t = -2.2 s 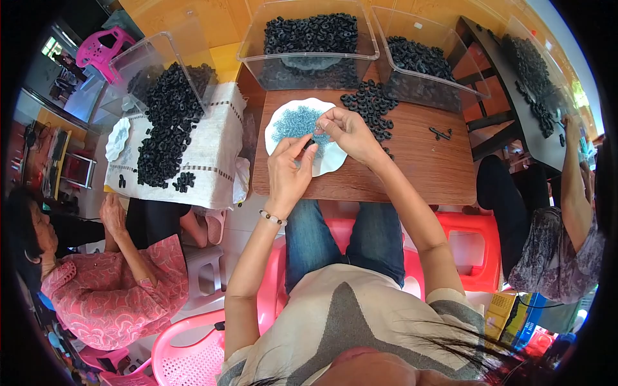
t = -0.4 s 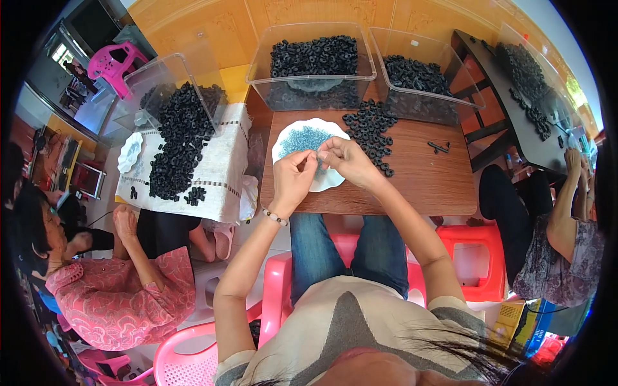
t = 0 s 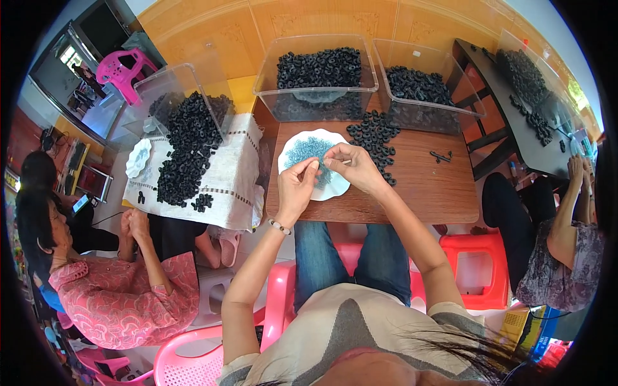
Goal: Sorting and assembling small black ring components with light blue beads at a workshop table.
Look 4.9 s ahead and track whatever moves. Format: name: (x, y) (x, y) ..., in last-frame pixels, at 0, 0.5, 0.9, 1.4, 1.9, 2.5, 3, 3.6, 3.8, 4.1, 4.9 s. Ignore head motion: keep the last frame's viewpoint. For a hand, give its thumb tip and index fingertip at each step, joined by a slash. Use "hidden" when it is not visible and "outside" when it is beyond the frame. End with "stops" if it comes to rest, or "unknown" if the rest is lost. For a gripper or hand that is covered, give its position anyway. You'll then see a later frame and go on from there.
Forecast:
black oval ring piece: (319, 172) (316, 165) (324, 168) (340, 174) (350, 185) (351, 194) (357, 212) stops
small light blue bead: (321, 162) (328, 166) (334, 170) (350, 175) (358, 179) (354, 191) hidden hidden hidden hidden hidden
black oval ring piece: hidden hidden hidden hidden hidden hidden hidden hidden hidden (378, 141) (373, 206)
left hand: (317, 163)/(318, 159) (321, 170)/(319, 159) (330, 174)/(328, 163) (345, 182)/(340, 164) (347, 186)/(353, 172) (353, 202)/(353, 184) (357, 214)/(358, 201) (360, 218)/(362, 207) (359, 218)/(360, 207) (360, 219)/(361, 208) (363, 216)/(363, 202)
right hand: (325, 163)/(326, 160) (332, 161)/(334, 162) (344, 166)/(348, 168) (356, 174)/(353, 170) (364, 182)/(362, 177) (363, 194)/(361, 185) (368, 217)/(365, 204) (393, 143)/(390, 141) (387, 141)/(384, 140) (384, 143)/(381, 141) (377, 206)/(374, 199)

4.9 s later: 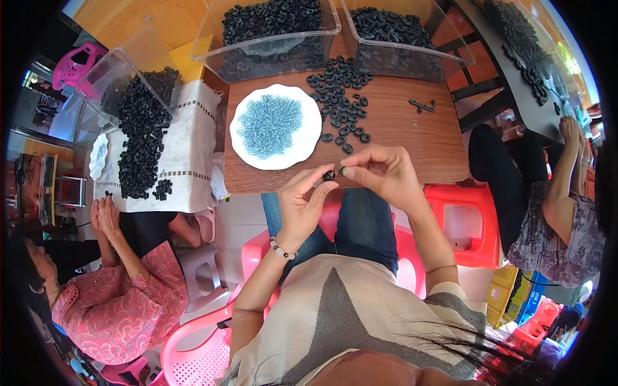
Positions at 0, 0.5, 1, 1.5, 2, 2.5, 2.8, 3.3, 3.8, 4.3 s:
black oval ring piece: (328, 176) (332, 185) (336, 188) (340, 194) (343, 192) (349, 199) (346, 191) (342, 174) hidden hidden
black oval ring piece: (342, 172) (337, 183) (339, 186) (342, 193) (347, 190) (349, 198) (348, 190) (343, 173) hidden hidden
left hand: (332, 183)/(331, 166) (331, 190)/(333, 173) (330, 192)/(336, 176) (329, 197)/(338, 184) (342, 198)/(345, 183) (343, 205)/(351, 190) (346, 201)/(347, 184) (346, 185)/(343, 170) (332, 181)/(334, 176) (329, 180)/(331, 173)
right hand: (347, 171)/(343, 163) (346, 186)/(344, 177) (350, 189)/(348, 180) (348, 194)/(348, 190) (360, 185)/(348, 173) (359, 194)/(334, 197) (359, 186)/(336, 193) (347, 165)/(354, 162) (387, 54)/(386, 51) (366, 105)/(367, 98)

